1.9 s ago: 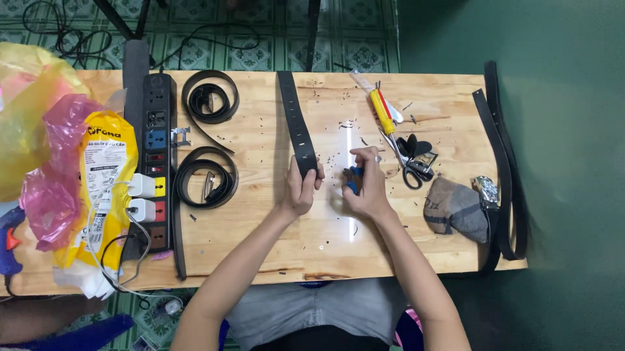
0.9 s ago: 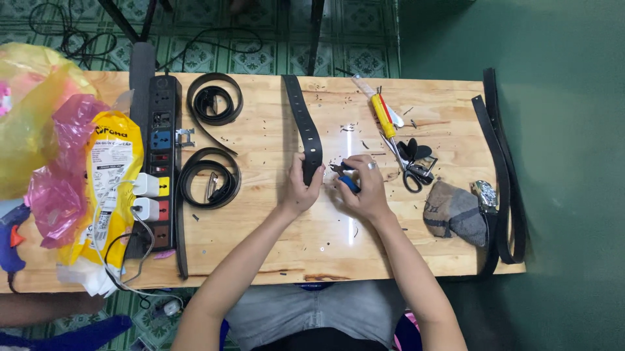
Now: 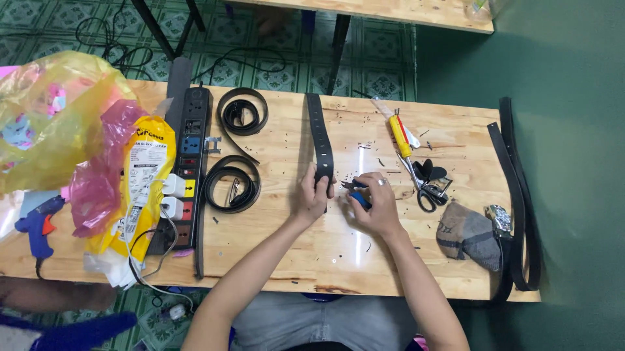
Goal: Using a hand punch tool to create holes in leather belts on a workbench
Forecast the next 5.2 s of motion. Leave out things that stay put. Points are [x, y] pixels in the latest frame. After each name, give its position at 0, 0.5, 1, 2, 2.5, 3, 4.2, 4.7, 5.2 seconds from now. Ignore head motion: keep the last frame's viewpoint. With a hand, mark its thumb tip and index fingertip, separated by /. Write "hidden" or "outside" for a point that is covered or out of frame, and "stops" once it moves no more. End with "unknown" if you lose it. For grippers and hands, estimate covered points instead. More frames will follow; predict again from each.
black leather belt strap with punched holes: [321, 142] [324, 140] [330, 140] [337, 143] stops
blue-handled cutting pliers: [357, 193] [360, 191] [361, 189] [367, 186] stops
left hand: [327, 175]/[333, 180] [333, 173]/[337, 181] [335, 172]/[339, 181] [348, 181]/[348, 182] [352, 184]/[349, 183] [351, 184]/[351, 185] [350, 184]/[345, 182] stops
right hand: [349, 197]/[354, 179] [351, 193]/[358, 177] [353, 190]/[361, 174] [355, 184]/[360, 171] [359, 185]/[363, 174] [359, 184]/[361, 172] [360, 183]/[365, 173] stops

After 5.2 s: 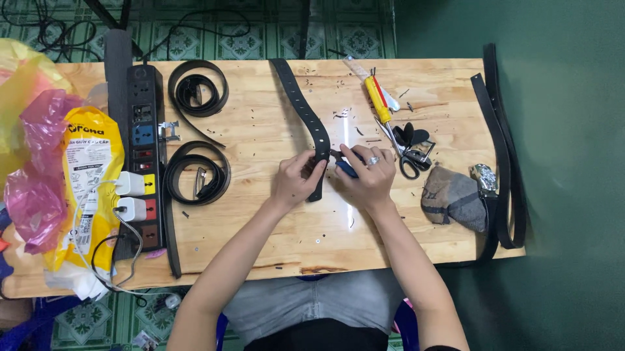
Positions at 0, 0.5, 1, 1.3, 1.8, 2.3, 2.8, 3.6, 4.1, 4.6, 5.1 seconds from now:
black leather belt strap with punched holes: [307, 115] [303, 109] [305, 116] [310, 114] [314, 111] [312, 111] [309, 110] [305, 117] [290, 118] stops
blue-handled cutting pliers: [344, 162] [342, 162] [342, 167] [344, 167] [342, 165] [340, 165] [340, 164] [338, 163] [336, 164] [338, 166] [335, 175]
left hand: [323, 159]/[319, 157] [308, 148]/[315, 150] [325, 166]/[315, 168] [321, 163]/[318, 164] [317, 157]/[317, 158] [318, 158]/[320, 158] [318, 156]/[318, 157] [312, 154]/[310, 156] [292, 149]/[300, 154] [296, 159]/[302, 162] [294, 155]/[299, 163]
right hand: [335, 157]/[342, 147] [336, 159]/[337, 146] [333, 164]/[336, 149] [333, 167]/[337, 148] [331, 165]/[335, 148] [335, 160]/[336, 150] [333, 162]/[337, 150] [333, 160]/[333, 146] [332, 162]/[330, 148] [332, 164]/[334, 150] [329, 174]/[328, 161]

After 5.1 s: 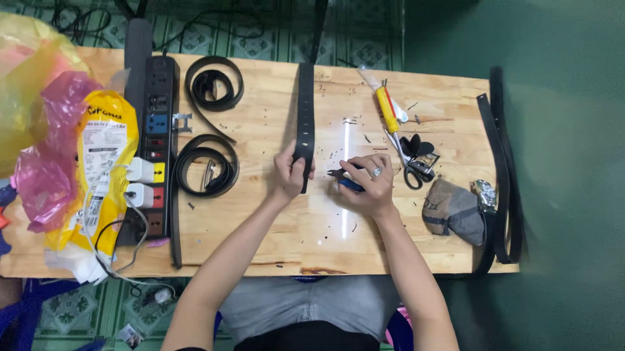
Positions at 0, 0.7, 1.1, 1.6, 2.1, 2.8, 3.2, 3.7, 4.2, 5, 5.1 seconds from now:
black leather belt strap with punched holes: [306, 121] [310, 118] [313, 117] [320, 123] [331, 131] [327, 125] stops
blue-handled cutting pliers: [345, 178] [340, 175] [345, 172] [341, 174] [354, 165] [357, 169] [350, 165] stops
left hand: [306, 156]/[310, 164] [310, 156]/[314, 165] [317, 158]/[318, 168] [326, 156]/[323, 158] [337, 184]/[335, 181] [324, 158]/[326, 155] [326, 158]/[328, 159] [329, 160]/[332, 163] [328, 160]/[329, 161] stops
right hand: [338, 177]/[339, 164] [334, 174]/[334, 162] [337, 174]/[342, 153] [335, 176]/[336, 146] [347, 166]/[339, 148] [348, 167]/[349, 148] [340, 166]/[340, 152] [341, 166]/[340, 154] [340, 166]/[340, 152] [345, 162]/[350, 148] [341, 163]/[345, 149]

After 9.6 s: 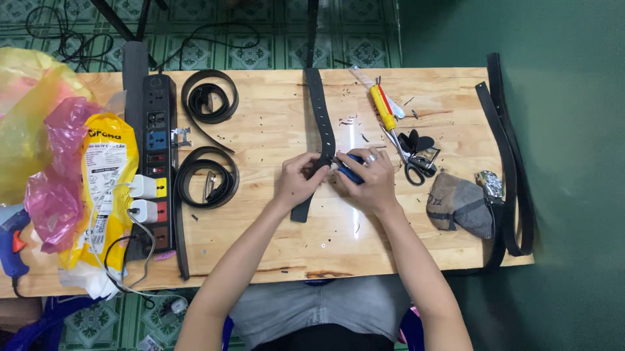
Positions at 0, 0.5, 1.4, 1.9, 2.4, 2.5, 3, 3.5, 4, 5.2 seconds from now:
left hand: [328, 166]/[328, 162] [324, 167]/[322, 159] [322, 171]/[323, 163] [326, 166]/[322, 158] [328, 167]/[326, 158] [328, 165]/[325, 158] [327, 163]/[325, 157] [324, 162]/[328, 161] [324, 161]/[326, 160] [324, 165]/[325, 145]

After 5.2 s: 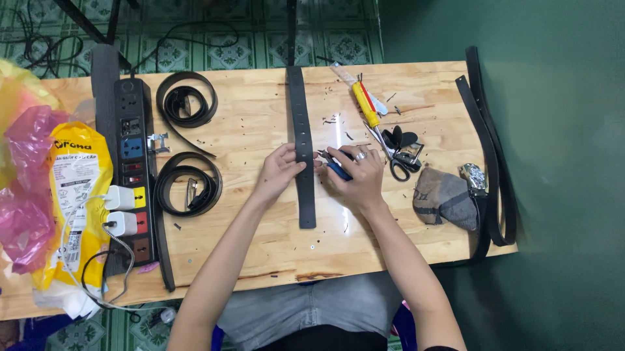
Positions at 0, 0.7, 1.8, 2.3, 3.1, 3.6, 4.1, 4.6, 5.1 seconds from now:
black leather belt strap with punched holes: [303, 142] [312, 133] [314, 135] [312, 136] [312, 135] [306, 139] [293, 143] [293, 145] [299, 142]
left hand: [309, 166]/[309, 145] [307, 163]/[311, 152] [309, 166]/[313, 153] [308, 167]/[312, 154] [307, 164]/[310, 148] [305, 164]/[303, 158] [295, 152]/[300, 159] [288, 149]/[298, 158] [300, 154]/[308, 154]

